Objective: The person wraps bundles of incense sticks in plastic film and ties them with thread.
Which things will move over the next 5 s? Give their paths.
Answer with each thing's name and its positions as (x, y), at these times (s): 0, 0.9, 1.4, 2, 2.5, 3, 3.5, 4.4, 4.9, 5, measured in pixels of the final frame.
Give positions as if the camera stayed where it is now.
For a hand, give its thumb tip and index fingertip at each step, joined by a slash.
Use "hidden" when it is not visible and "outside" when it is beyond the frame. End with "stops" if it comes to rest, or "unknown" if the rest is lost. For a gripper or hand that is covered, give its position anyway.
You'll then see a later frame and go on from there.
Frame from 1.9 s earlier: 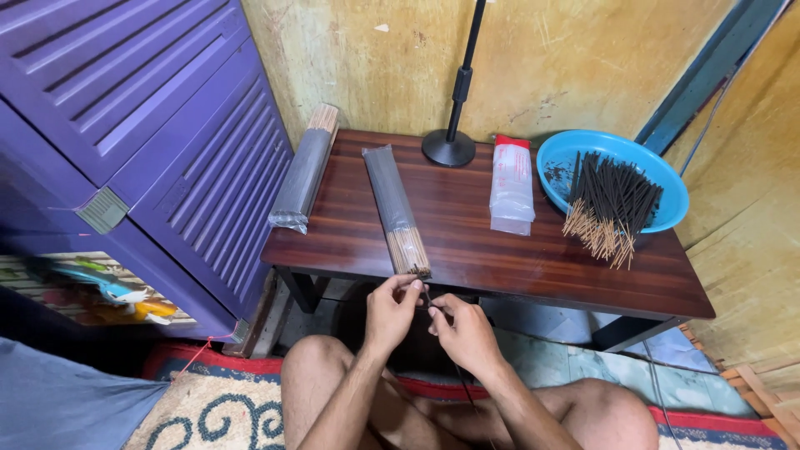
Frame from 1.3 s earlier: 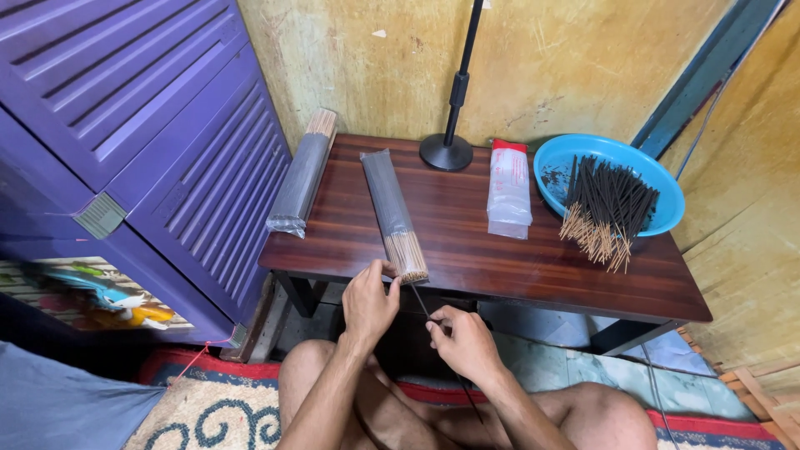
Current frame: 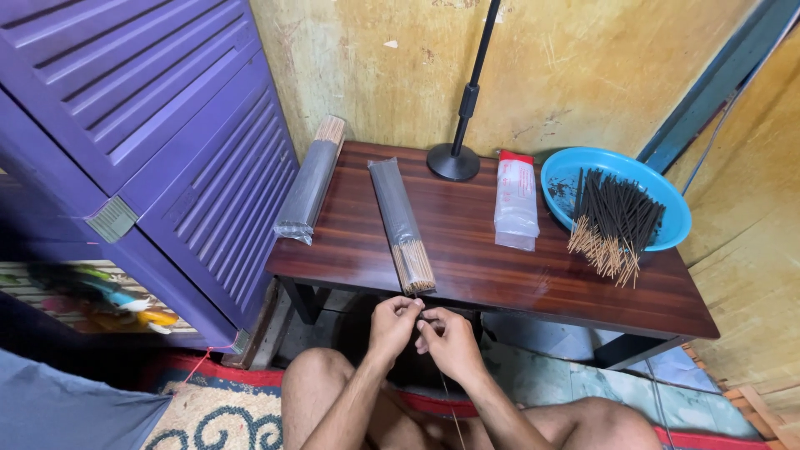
single black incense stick: (439, 368) (431, 339) (415, 306) (408, 283) hidden hidden hidden hidden hidden hidden
left hand: (416, 305)/(420, 312) (408, 254)/(405, 225) (406, 251)/(400, 222) (405, 248)/(399, 221) (407, 249)/(401, 222) (407, 251)/(401, 223) (407, 249)/(400, 222) (406, 248)/(405, 223) (386, 233)/(388, 209) (383, 230)/(383, 208)
right hand: (423, 326)/(419, 320) (424, 331)/(418, 336) (415, 307)/(411, 312) (410, 302)/(405, 306) (411, 291)/(405, 298) (409, 287)/(403, 296) (412, 292)/(431, 259) (413, 282)/(436, 254) (415, 243)/(432, 235) (403, 234)/(424, 229)

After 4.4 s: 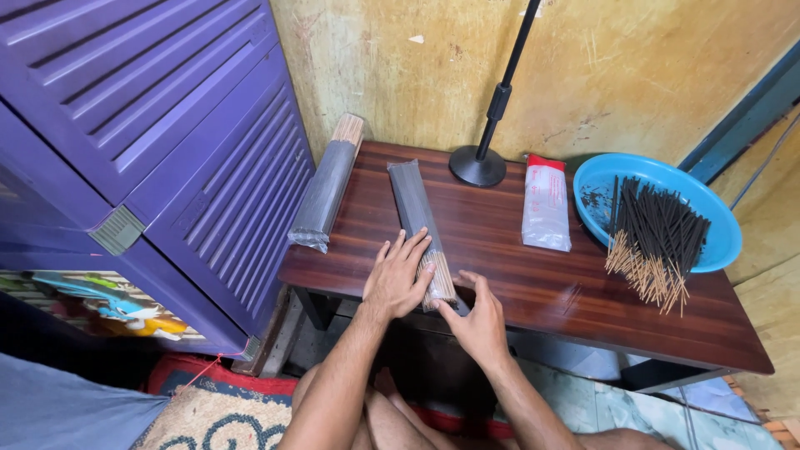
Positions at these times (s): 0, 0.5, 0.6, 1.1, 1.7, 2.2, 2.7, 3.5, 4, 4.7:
plastic-wrapped incense bundle: (421, 234) (420, 234) (420, 233) (433, 225) (412, 246) (420, 250) (413, 252) (410, 262) (412, 260) (409, 251)
left hand: (430, 268)/(428, 241) (409, 253)/(411, 226) (405, 249)/(406, 224) (417, 258)/(408, 223) (414, 252)/(410, 233) (410, 250)/(406, 234) (396, 256)/(400, 231) (417, 259)/(410, 230) (419, 262)/(414, 233) (433, 275)/(413, 234)
right hand: (436, 305)/(461, 275) (439, 262)/(456, 253) (426, 252)/(448, 246) (443, 254)/(455, 230) (420, 290)/(432, 244) (431, 281)/(448, 263) (418, 298)/(431, 251) (422, 357)/(437, 273) (433, 357)/(438, 279) (444, 333)/(440, 286)

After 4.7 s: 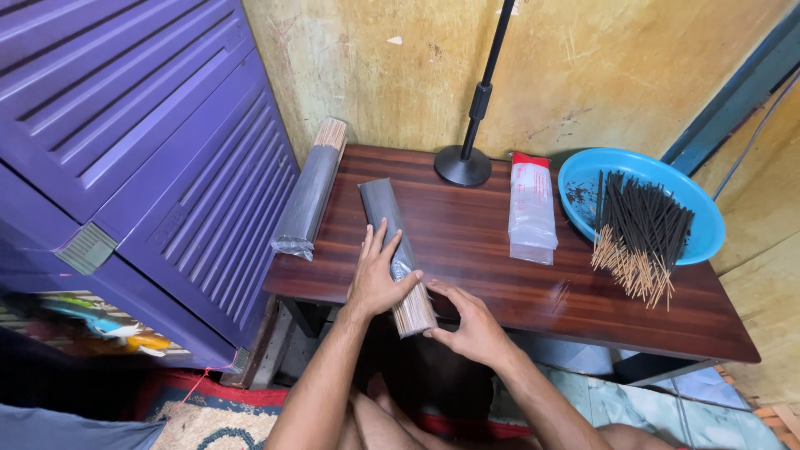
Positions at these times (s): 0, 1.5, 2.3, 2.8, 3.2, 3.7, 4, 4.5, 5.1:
left hand: (420, 277)/(399, 236) (415, 277)/(396, 237) (418, 276)/(397, 236) (403, 347)/(388, 326) (404, 327)/(399, 323) (404, 326)/(393, 313) (408, 326)/(389, 314) (408, 337)/(388, 325) (409, 338)/(388, 320)
right hand: (432, 335)/(427, 287) (433, 329)/(428, 292) (422, 330)/(429, 295) (433, 326)/(432, 313) (434, 320)/(434, 312) (437, 314)/(433, 310) (437, 316)/(434, 315) (438, 328)/(436, 327) (423, 347)/(418, 333)

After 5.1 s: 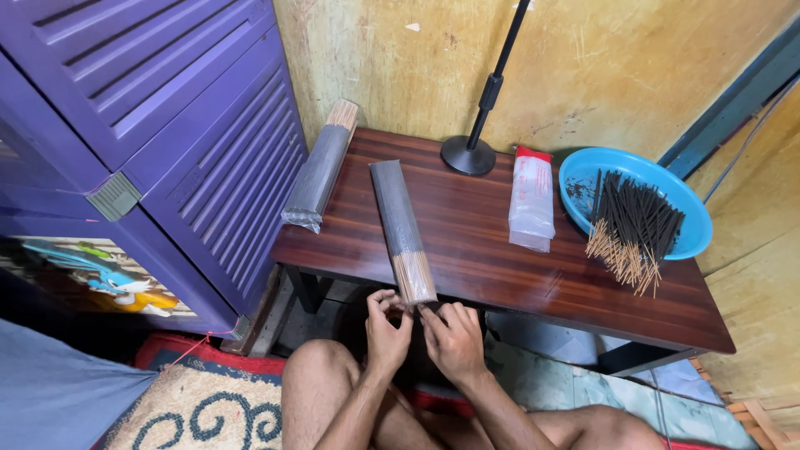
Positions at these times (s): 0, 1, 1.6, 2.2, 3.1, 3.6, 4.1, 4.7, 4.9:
left hand: (411, 312)/(392, 293) (413, 311)/(396, 294) (414, 313)/(396, 296) (416, 313)/(397, 296) (414, 314)/(397, 297) (414, 313)/(396, 298) (415, 312)/(400, 299) (405, 312)/(403, 309) (395, 283)/(378, 279)
right hand: (427, 318)/(422, 304) (430, 314)/(433, 311) (427, 311)/(424, 304) (429, 309)/(424, 306) (433, 307)/(426, 303) (436, 308)/(430, 302) (438, 303)/(440, 294) (436, 309)/(440, 294) (428, 307)/(447, 283)

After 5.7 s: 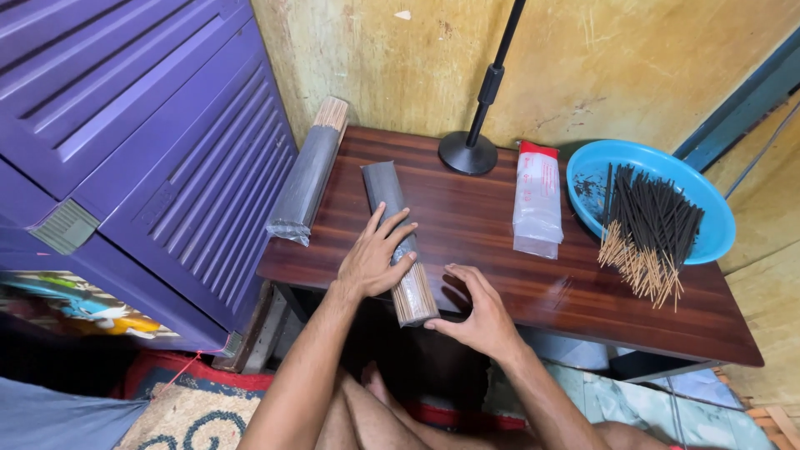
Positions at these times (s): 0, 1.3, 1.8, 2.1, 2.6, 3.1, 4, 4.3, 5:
right hand: (432, 326)/(446, 270) (421, 324)/(436, 282) (418, 323)/(433, 278) (411, 323)/(426, 277) (413, 326)/(429, 278) (421, 320)/(442, 267) (424, 318)/(441, 273) stops

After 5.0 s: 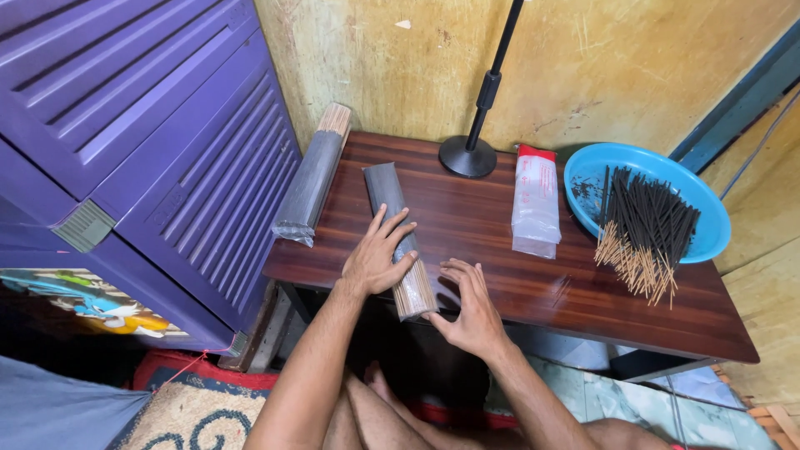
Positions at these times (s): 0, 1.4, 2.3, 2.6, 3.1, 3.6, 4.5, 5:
single black incense stick: hidden hidden hidden hidden hidden (598, 221) (470, 274) (401, 275)
left hand: (412, 258)/(412, 228) (411, 258)/(399, 215) (428, 252)/(420, 232) (515, 251)/(506, 248) (589, 241)/(581, 252) (566, 254)/(562, 257) (433, 303)/(432, 301) (412, 282)/(414, 278)
right hand: (428, 315)/(439, 273) (423, 315)/(438, 267) (517, 297)/(529, 290) (607, 319)/(606, 329) (603, 323)/(605, 331) (599, 323)/(601, 327) (471, 299)/(466, 294) (443, 338)/(448, 316)

